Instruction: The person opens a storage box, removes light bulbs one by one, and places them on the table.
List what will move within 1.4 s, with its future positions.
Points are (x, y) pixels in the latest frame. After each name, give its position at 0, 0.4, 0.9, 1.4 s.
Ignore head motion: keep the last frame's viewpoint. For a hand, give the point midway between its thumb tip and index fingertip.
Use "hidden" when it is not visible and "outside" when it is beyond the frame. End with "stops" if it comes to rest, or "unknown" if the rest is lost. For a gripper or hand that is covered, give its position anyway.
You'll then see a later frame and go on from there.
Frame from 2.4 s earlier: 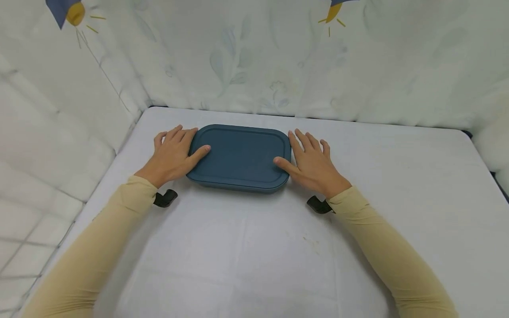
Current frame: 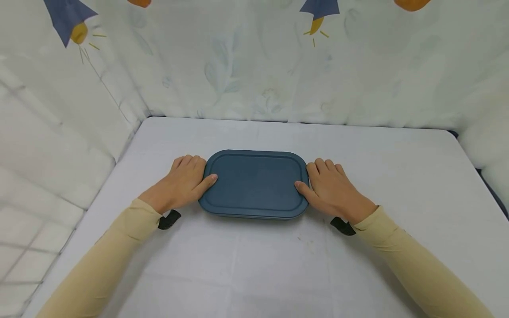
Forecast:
left hand: (199, 176) (198, 173) (193, 164) (196, 169)
right hand: (300, 183) (297, 174) (303, 167) (301, 173)

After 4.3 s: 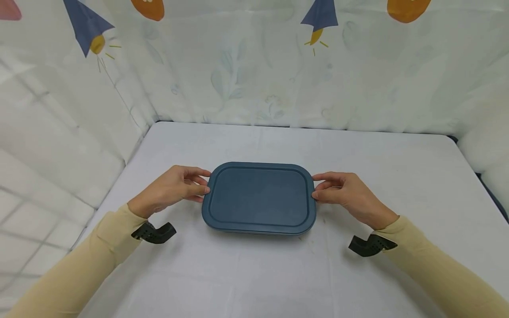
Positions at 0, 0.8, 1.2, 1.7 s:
dark blue box lid: (259, 197) (256, 191) (258, 185) (261, 175)
left hand: (199, 184) (195, 178) (194, 173) (197, 162)
right hand: (307, 189) (306, 184) (307, 179) (312, 168)

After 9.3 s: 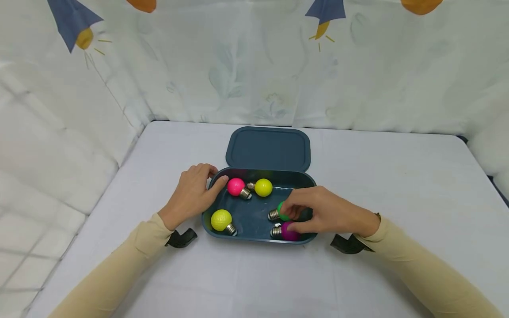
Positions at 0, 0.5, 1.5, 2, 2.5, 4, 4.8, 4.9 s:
left hand: (211, 178) (212, 178) (203, 184) stops

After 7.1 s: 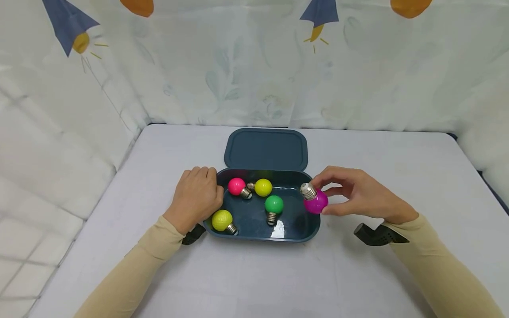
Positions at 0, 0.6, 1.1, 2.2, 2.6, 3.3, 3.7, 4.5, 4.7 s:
purple light bulb: (314, 200) (329, 183) (335, 175) (343, 169) (343, 171) stops
right hand: (311, 202) (326, 185) (332, 175) (340, 168) stops

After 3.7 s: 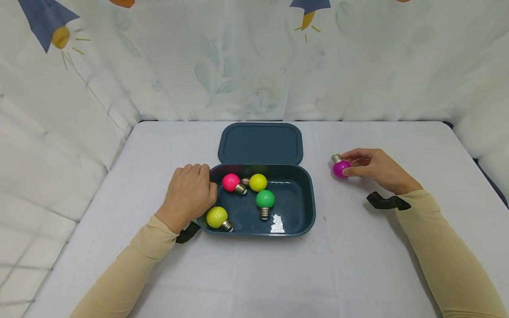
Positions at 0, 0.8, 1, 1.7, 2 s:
right hand: (337, 164) (337, 164) (337, 164) (343, 158) (343, 153)

